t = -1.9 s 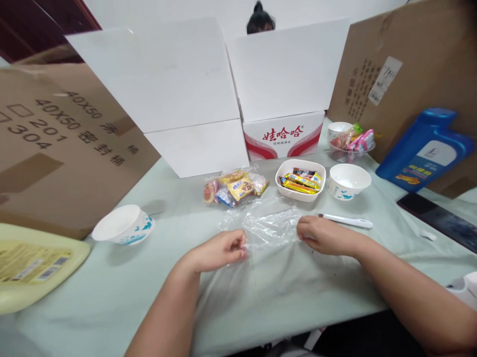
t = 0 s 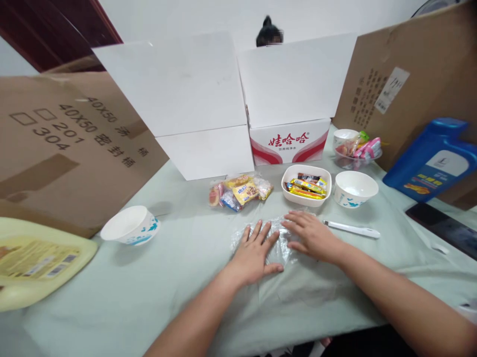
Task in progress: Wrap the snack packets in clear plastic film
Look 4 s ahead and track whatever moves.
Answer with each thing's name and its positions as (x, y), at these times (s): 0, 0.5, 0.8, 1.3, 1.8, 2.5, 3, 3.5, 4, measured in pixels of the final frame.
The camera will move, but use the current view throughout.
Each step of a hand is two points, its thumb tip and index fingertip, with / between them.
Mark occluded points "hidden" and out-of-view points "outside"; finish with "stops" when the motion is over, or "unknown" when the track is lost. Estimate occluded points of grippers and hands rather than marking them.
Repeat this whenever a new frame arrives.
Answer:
clear plastic film sheet: (274, 241) (274, 240) (275, 240) (276, 235) (276, 235) (275, 234) (280, 234) (279, 239) (299, 256)
left hand: (281, 268)/(277, 232) (249, 281)/(250, 261) (234, 264)/(240, 269) (240, 232)/(241, 234) (244, 241)/(241, 233) (233, 232)/(230, 232) (255, 242)/(256, 228) (287, 277)/(295, 260) (294, 293)/(304, 279)
right hand: (290, 240)/(286, 222) (309, 268)/(301, 252) (321, 253)/(320, 258) (313, 227)/(312, 232) (310, 225)/(312, 226) (316, 226)/(317, 221) (313, 249)/(303, 232) (322, 276)/(315, 281) (290, 231)/(287, 226)

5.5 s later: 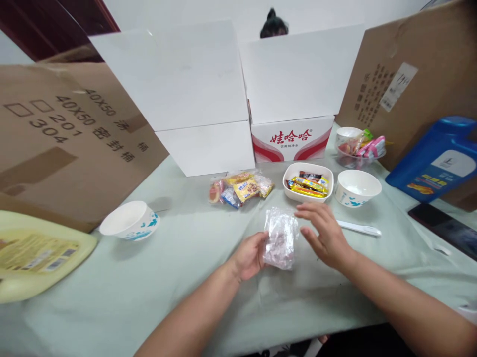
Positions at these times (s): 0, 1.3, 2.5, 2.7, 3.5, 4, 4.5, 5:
clear plastic film sheet: (280, 239) (270, 237) (271, 255) (271, 254) (273, 253) (270, 253) (268, 252) (284, 242)
left hand: (272, 233)/(282, 236) (274, 235)/(275, 231) (255, 224)/(255, 216) (254, 226)/(254, 227) (266, 234)/(266, 222) (258, 234)/(261, 227) (254, 233)/(260, 233) (269, 251)/(285, 253)
right hand: (299, 228)/(292, 216) (280, 273)/(267, 266) (278, 280)/(282, 284) (278, 280)/(282, 285) (279, 281)/(281, 284) (279, 282)/(276, 282) (279, 281)/(274, 280) (290, 236)/(285, 237)

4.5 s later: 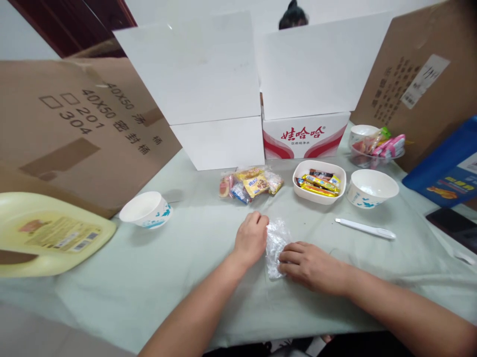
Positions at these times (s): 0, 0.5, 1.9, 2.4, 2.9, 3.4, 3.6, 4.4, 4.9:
clear plastic film sheet: (277, 248) (292, 239) (360, 172) hidden hidden hidden hidden hidden hidden
clear plastic film sheet: (256, 183) (256, 183) (256, 183) (256, 183) (256, 183) (289, 228) (287, 230) (294, 223) (297, 229)
bunch of yellow and brown snack packets: (256, 185) (256, 185) (256, 185) (256, 185) (255, 186) (290, 232) (286, 233) (295, 226) (295, 232)
white utility knife: (366, 229) (366, 229) (366, 229) (366, 229) (366, 229) (366, 229) (366, 229) (351, 224) (321, 228)
left hand: (263, 229)/(269, 228) (277, 247)/(294, 249) (280, 241)/(282, 241) (281, 240)/(282, 242) (271, 226)/(273, 229) (284, 244)/(290, 224) (284, 246)/(285, 220) (289, 254)/(299, 242) (278, 240)/(291, 229)
right hand: (287, 276)/(282, 275) (300, 233)/(294, 234) (368, 181)/(359, 178) (303, 177)/(301, 174) (262, 194)/(258, 181) (299, 233)/(304, 238) (299, 241)/(293, 228) (352, 226)/(349, 221) (325, 230)/(316, 227)

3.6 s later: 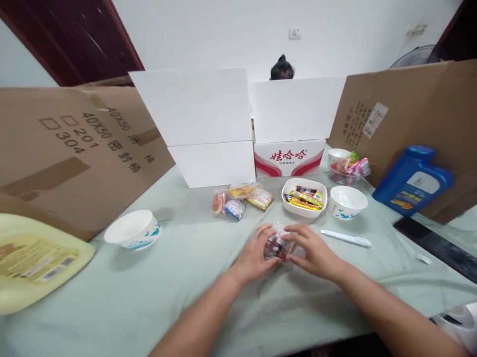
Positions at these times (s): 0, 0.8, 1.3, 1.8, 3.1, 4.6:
clear plastic film sheet: (278, 242) (285, 235) (287, 241) (273, 235) (284, 272) (277, 277)
bunch of yellow and brown snack packets: (277, 246) (286, 239) (285, 244) (281, 243) (304, 192) (304, 192)
white utility knife: (347, 238) (334, 234) (309, 238) (352, 237) stops
left hand: (276, 259)/(276, 233) (281, 267)/(290, 254) (270, 253)/(282, 241) (260, 235)/(254, 218) (266, 258)/(271, 241) (264, 259)/(260, 234)
right hand: (289, 253)/(283, 240) (336, 236)/(333, 232) (312, 241)/(304, 239) (288, 253)/(286, 225) (306, 261)/(304, 262) (289, 241)/(286, 234)

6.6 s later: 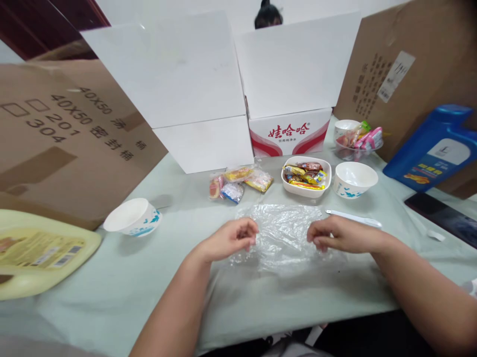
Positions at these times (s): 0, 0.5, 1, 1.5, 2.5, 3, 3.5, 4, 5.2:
clear plastic film sheet: (280, 238) (278, 227) (289, 228) (278, 227) (281, 223) (282, 230) (284, 228) (282, 227) (302, 241)
left hand: (256, 243)/(255, 235) (248, 210)/(246, 203) (277, 247)/(277, 219) (260, 242)/(256, 211) (244, 249)/(246, 248) (246, 224)/(247, 225) (248, 216)/(245, 217) (258, 218)/(258, 215) (298, 282)/(304, 267)
right hand: (316, 241)/(311, 244) (306, 206)/(304, 204) (318, 205)/(317, 202) (297, 236)/(295, 209) (322, 231)/(323, 231) (319, 221)/(318, 225) (320, 220)/(320, 223) (307, 237)/(301, 228) (297, 222)/(292, 217)

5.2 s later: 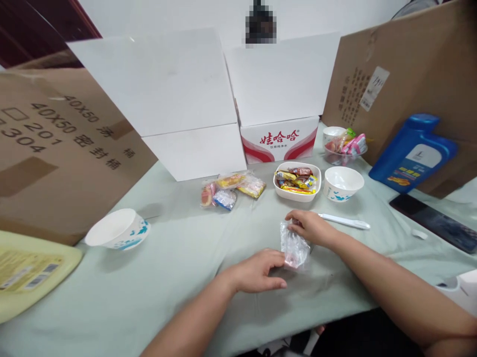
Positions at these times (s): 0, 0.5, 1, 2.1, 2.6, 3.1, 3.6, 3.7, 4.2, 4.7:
clear plastic film sheet: (294, 246) (290, 250) (290, 242) (293, 242) (295, 241) (293, 239) (286, 231) (286, 230) hidden hidden
left hand: (292, 289)/(297, 273) (274, 249)/(279, 245) (285, 269)/(289, 261) (279, 261)/(287, 235) (283, 252)/(285, 231) (285, 256)/(292, 243) (285, 256)/(291, 247) stops
right hand: (290, 227)/(285, 222) (285, 230)/(283, 225) (294, 245)/(294, 242) (305, 259)/(294, 253) (295, 230)/(298, 235) (296, 226)/(298, 225) (292, 239)/(286, 237) (293, 235)/(287, 237) (333, 183)/(331, 182) (284, 170)/(284, 166)

